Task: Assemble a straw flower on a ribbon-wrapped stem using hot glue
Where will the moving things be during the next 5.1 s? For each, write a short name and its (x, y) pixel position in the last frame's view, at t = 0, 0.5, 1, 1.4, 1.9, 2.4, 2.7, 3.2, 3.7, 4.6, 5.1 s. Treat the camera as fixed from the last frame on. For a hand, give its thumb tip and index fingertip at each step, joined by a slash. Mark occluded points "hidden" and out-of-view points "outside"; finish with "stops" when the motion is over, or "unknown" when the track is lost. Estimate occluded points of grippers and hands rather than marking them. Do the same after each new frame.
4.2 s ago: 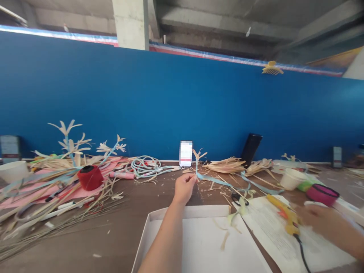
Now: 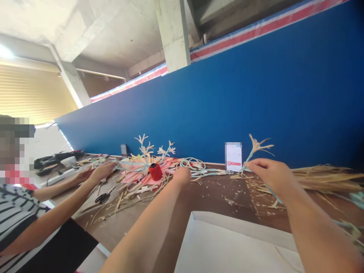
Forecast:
tall straw flower on ribbon-wrapped stem: (254, 151) (254, 151) (254, 151) (258, 154) (256, 156) (252, 157) (251, 157) (249, 157) (248, 157) (248, 158) (245, 159)
small straw flower sprig: hidden hidden (194, 158) (226, 153) (235, 160) (239, 162) (238, 162) (237, 162) (238, 161) (236, 162) (234, 162)
light blue ribbon strip: (276, 199) (277, 200) (277, 201) (282, 201) (329, 216) (319, 213) (318, 213) (317, 213) (315, 212) (318, 213) (319, 213)
left hand: (189, 177)/(191, 178) (190, 180)/(190, 179) (195, 159)/(194, 157) (235, 163)/(233, 161) (240, 172)/(239, 172) (241, 173)/(240, 172) (240, 172)/(238, 173) (239, 173)/(240, 174) (238, 173)/(240, 174) (237, 173)/(235, 172) (237, 173)/(238, 174)

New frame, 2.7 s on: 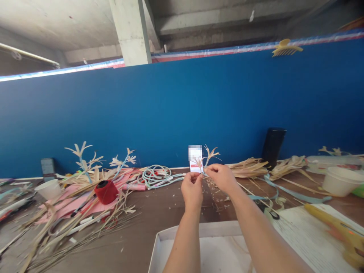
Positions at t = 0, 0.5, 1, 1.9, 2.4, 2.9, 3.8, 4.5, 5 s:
right hand: (206, 169)/(207, 174) (206, 170)/(206, 176) (205, 170)/(206, 176) (204, 171)/(205, 178) (204, 171)/(204, 179) (203, 178)/(201, 178) stops

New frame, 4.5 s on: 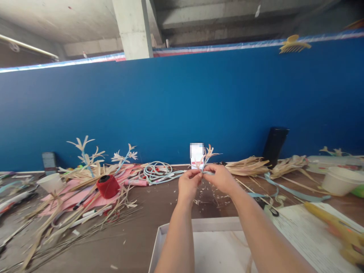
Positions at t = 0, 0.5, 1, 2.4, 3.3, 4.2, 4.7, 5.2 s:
small straw flower sprig: (198, 165) (198, 165) (197, 163) (198, 162) (196, 163) (196, 163) (196, 162) (199, 157)
right hand: (205, 174)/(203, 175) (205, 175)/(203, 175) (204, 173)/(200, 174) (203, 172)/(200, 174) (205, 171)/(201, 174) (202, 170)/(201, 173) (202, 169)/(201, 172) (205, 166)/(204, 169)

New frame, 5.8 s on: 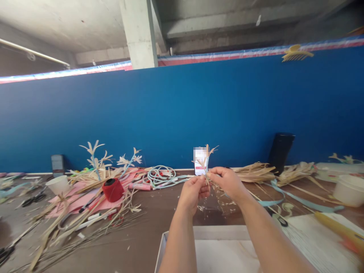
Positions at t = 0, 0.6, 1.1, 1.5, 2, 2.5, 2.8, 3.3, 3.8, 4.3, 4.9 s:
left hand: (204, 175)/(208, 180) (204, 179)/(211, 182) (206, 181)/(210, 181) (206, 182)/(208, 182) (206, 180)/(207, 181) (206, 179)/(208, 179) (211, 180)/(208, 175) (210, 178)/(211, 180) (209, 177)/(212, 182) (206, 178)/(211, 182) (202, 180)/(206, 185)

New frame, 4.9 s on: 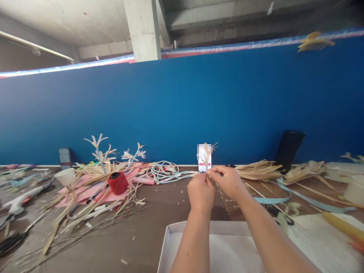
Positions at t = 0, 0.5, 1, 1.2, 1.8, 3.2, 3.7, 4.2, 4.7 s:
small straw flower sprig: (205, 162) (215, 159) (217, 159) (216, 160) (214, 160) (213, 158) (215, 158) (213, 158) (212, 157)
light blue ribbon strip: (272, 200) (272, 199) (276, 200) (275, 200) (275, 199) (270, 196) (270, 196) (269, 196) (267, 194)
left hand: (206, 176)/(211, 181) (208, 176)/(211, 177) (209, 172)/(214, 177) (212, 174)/(215, 177) (211, 174)/(213, 176) (208, 172)/(211, 174) stops
right hand: (209, 172)/(207, 175) (209, 169)/(207, 172) (213, 168)/(211, 173) (212, 170)/(211, 176) (212, 170)/(209, 175) (211, 168)/(209, 166) (211, 169)/(210, 168) (210, 169)/(209, 172) (207, 169)/(208, 172)

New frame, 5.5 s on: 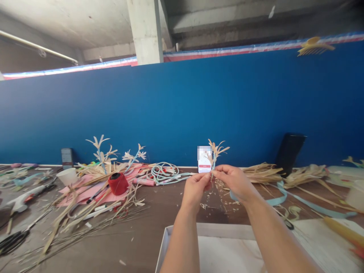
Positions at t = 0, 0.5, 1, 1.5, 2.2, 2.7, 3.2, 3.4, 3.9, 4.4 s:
small straw flower sprig: (210, 160) (207, 160) (206, 160) (205, 161) (215, 159) (217, 161) (215, 159) (215, 160) (222, 163) (221, 164)
light blue ribbon strip: (275, 202) (276, 202) (272, 199) (271, 198) (273, 201) (274, 201) (273, 201) (273, 201) (278, 202) (282, 204)
left hand: (210, 174)/(214, 175) (211, 176)/(213, 178) (206, 174)/(209, 175) (205, 175)/(208, 176) (210, 176)/(214, 171) (211, 175)/(214, 178) (209, 174)/(209, 177) (208, 175)/(209, 176) (211, 178)/(212, 181) (211, 178)/(211, 183)

